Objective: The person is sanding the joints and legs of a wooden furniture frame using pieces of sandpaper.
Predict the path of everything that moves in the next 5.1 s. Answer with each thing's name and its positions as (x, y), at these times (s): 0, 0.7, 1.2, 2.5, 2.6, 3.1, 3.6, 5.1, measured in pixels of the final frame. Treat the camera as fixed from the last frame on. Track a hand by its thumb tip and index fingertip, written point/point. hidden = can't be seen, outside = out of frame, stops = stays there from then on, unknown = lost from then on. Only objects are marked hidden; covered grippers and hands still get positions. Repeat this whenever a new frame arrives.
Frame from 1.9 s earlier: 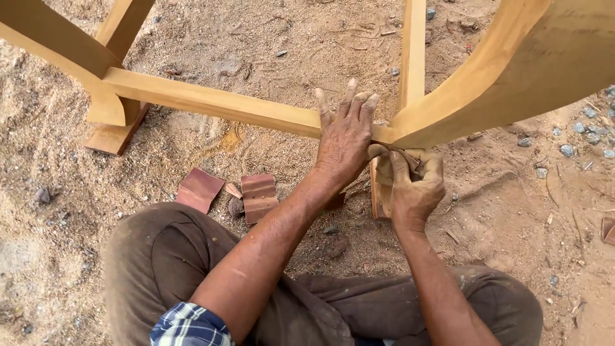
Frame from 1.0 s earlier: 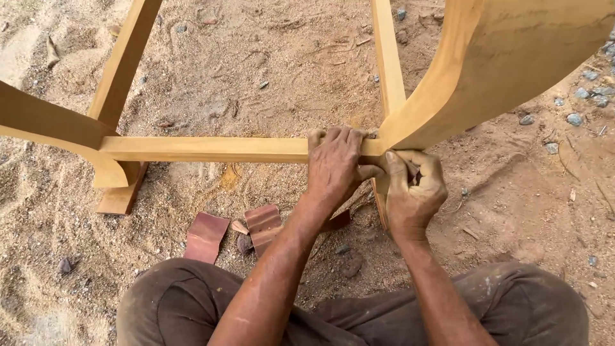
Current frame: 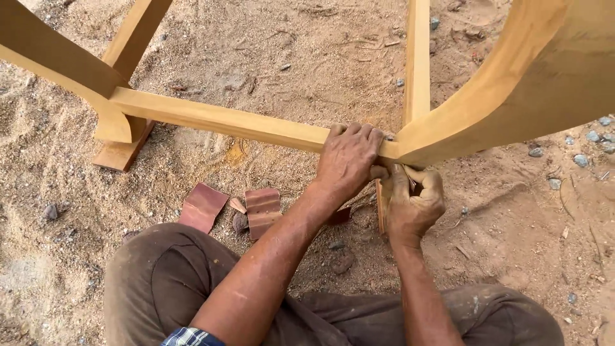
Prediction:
left hand: (385, 182)/(374, 135) (365, 171)/(349, 126) (361, 174)/(347, 132) (360, 172)/(347, 131) (358, 168)/(346, 131) (363, 168)/(349, 133) (361, 165)/(348, 129) (365, 236)/(364, 215)

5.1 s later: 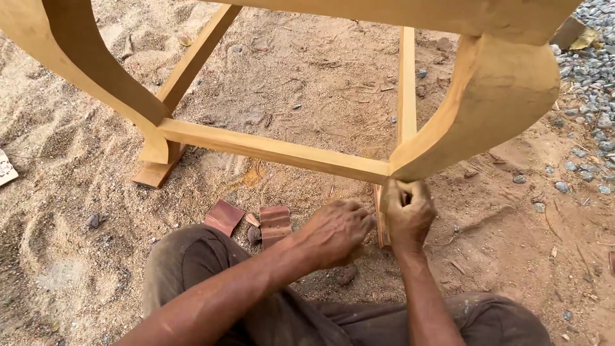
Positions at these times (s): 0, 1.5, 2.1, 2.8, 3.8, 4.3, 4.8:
worn folded piece of reddish sandpaper: (405, 196) (427, 193) (428, 192) (410, 201) (413, 199) (406, 203) (427, 196)
left hand: (366, 242)/(365, 224) (361, 256)/(351, 237) (361, 261)/(353, 241) (357, 256)/(354, 242) (345, 258)/(341, 254) (346, 259)/(340, 255) (344, 247)/(362, 233)
right hand: (394, 183)/(400, 190) (404, 183)/(416, 188) (406, 182)/(416, 190) (399, 189)/(408, 199) (394, 192)/(406, 198) (393, 193)/(404, 200) (399, 191)/(412, 201)

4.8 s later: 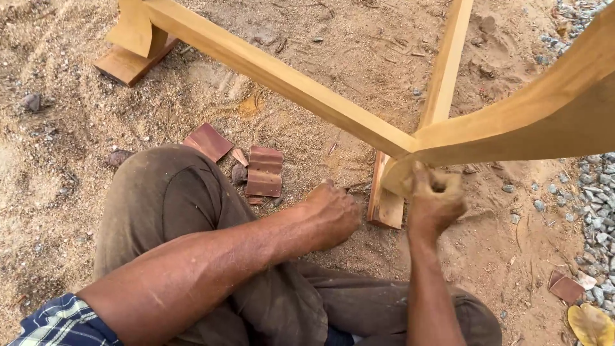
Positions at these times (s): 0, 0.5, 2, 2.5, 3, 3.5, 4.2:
worn folded piece of reddish sandpaper: (435, 184) (441, 180) (446, 179) (439, 179) (413, 184) (416, 183) (425, 191)
left hand: (331, 211)/(352, 201) (323, 199)/(350, 190) (344, 195)/(353, 202) (333, 225)/(342, 208) (335, 225)/(336, 217) (339, 227)/(336, 214) (334, 197)/(346, 186)
right hand: (408, 170)/(418, 184) (416, 161)/(426, 177) (418, 162)/(430, 178) (413, 163)/(427, 179) (399, 168)/(412, 184) (400, 172)/(414, 186) (407, 181)/(424, 194)

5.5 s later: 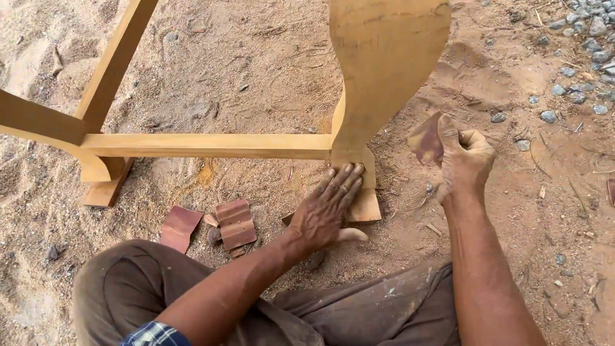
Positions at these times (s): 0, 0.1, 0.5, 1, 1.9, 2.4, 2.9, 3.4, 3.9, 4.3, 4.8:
worn folded piece of reddish sandpaper: (427, 140) (425, 139) (429, 145) (428, 141) (413, 166) (416, 173) (400, 181) (339, 202) (340, 163) (336, 164) hidden
left hand: (364, 248)/(358, 176) (376, 251)/(363, 179) (378, 215)/(396, 181) (394, 203)/(379, 157) (352, 190)/(337, 171) (342, 210)/(331, 178) (351, 204)/(338, 181) (337, 199)/(343, 198) (332, 170)/(335, 153) (337, 191)/(336, 162) (345, 190)/(336, 158)
right hand: (449, 119)/(452, 137) (445, 120)/(449, 139) (449, 124)/(451, 144) (447, 123)/(450, 141) (422, 151)/(438, 150) (422, 170)/(426, 157) (389, 193)/(406, 167) (341, 195)/(334, 189) (400, 181)/(391, 181) (411, 166)/(389, 169) (427, 162)/(397, 163)

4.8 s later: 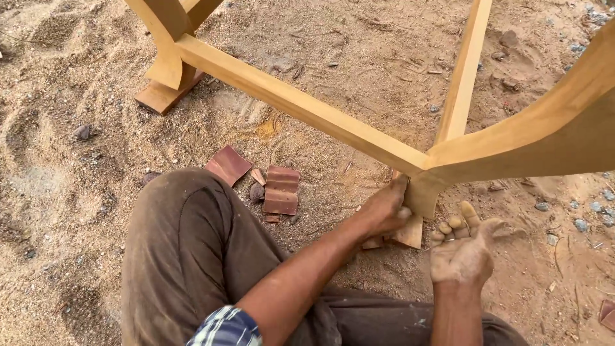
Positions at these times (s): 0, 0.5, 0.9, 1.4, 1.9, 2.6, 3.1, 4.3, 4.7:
left hand: (402, 212)/(403, 178) (412, 223)/(402, 178) (412, 218)/(402, 175) (409, 174)/(407, 168) (405, 180)/(409, 190) (406, 178)/(413, 171) (406, 179)/(406, 169) (390, 195)/(397, 166) (396, 193)/(403, 175)
right hand: (502, 226)/(465, 211) (500, 226)/(460, 210) (494, 226)/(455, 213) (502, 228)/(459, 214) (508, 223)/(461, 206) (511, 231)/(465, 210) (512, 234)/(467, 210) (510, 230)/(467, 204) (505, 224)/(463, 204)

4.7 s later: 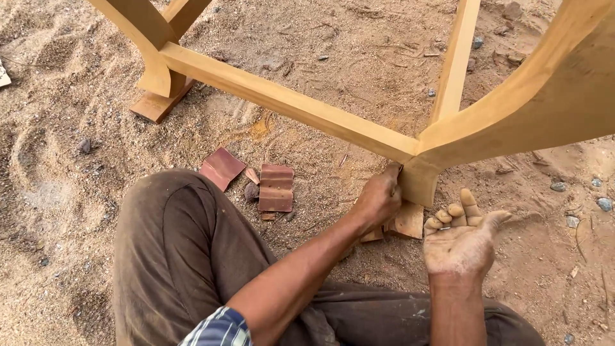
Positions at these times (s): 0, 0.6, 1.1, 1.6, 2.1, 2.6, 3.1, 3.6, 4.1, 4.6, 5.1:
worn folded piece of reddish sandpaper: (398, 173) (397, 174) (397, 174) (398, 176) (398, 174) (391, 178) (394, 178) (386, 173) (377, 185) (389, 201) (386, 196)
left hand: (391, 191)/(399, 171) (391, 192)/(396, 165) (391, 191)/(397, 167) (387, 192)/(398, 169) (391, 192)/(399, 170) (387, 189)/(395, 175) (392, 184)/(395, 185) (385, 179)/(392, 173) (370, 199)/(376, 183) (390, 212)/(393, 187) (394, 209)/(396, 194)
right hand: (509, 217)/(462, 198) (499, 213)/(456, 198) (501, 214)/(458, 199) (495, 217)/(457, 204) (494, 215)/(457, 202) (494, 218)/(456, 205) (487, 218)/(449, 206) (477, 214)/(438, 205) (484, 215)/(449, 204) (486, 215)/(451, 203) (482, 209)/(448, 199)

